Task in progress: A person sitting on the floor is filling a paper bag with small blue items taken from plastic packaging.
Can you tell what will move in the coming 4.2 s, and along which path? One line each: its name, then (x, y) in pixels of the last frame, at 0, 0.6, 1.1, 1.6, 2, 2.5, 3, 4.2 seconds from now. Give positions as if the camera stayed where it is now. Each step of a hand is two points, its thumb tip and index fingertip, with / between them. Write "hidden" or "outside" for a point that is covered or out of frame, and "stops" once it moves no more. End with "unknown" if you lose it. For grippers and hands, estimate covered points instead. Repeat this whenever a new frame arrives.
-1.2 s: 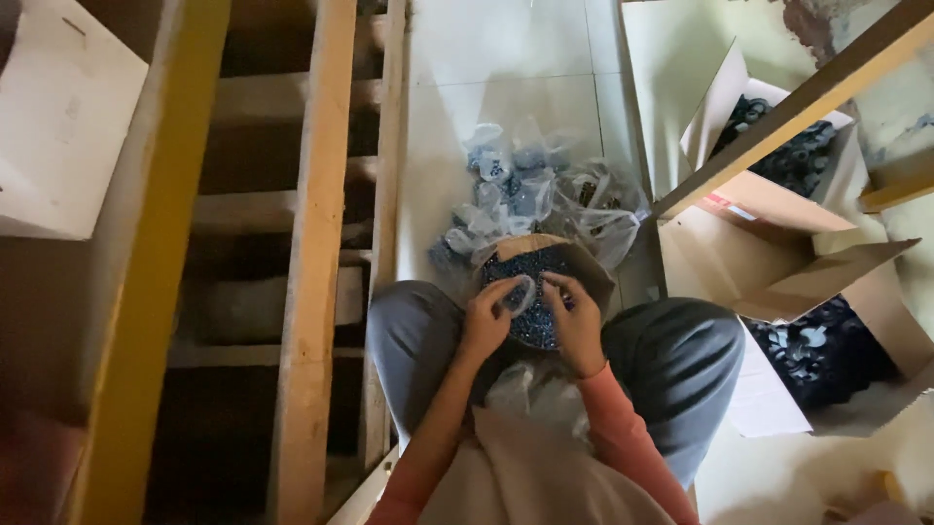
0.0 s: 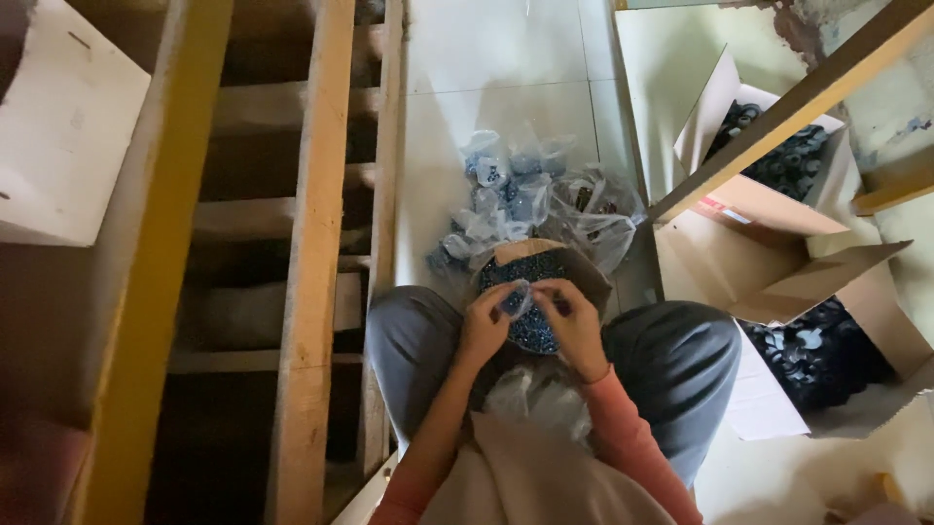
right hand: (532, 295)/(532, 285) (549, 298)/(541, 298) (540, 300)/(538, 298) (523, 296)/(525, 284) (550, 304)/(546, 288) (522, 293)/(523, 291) (555, 291)/(561, 298) (517, 307)/(524, 285)

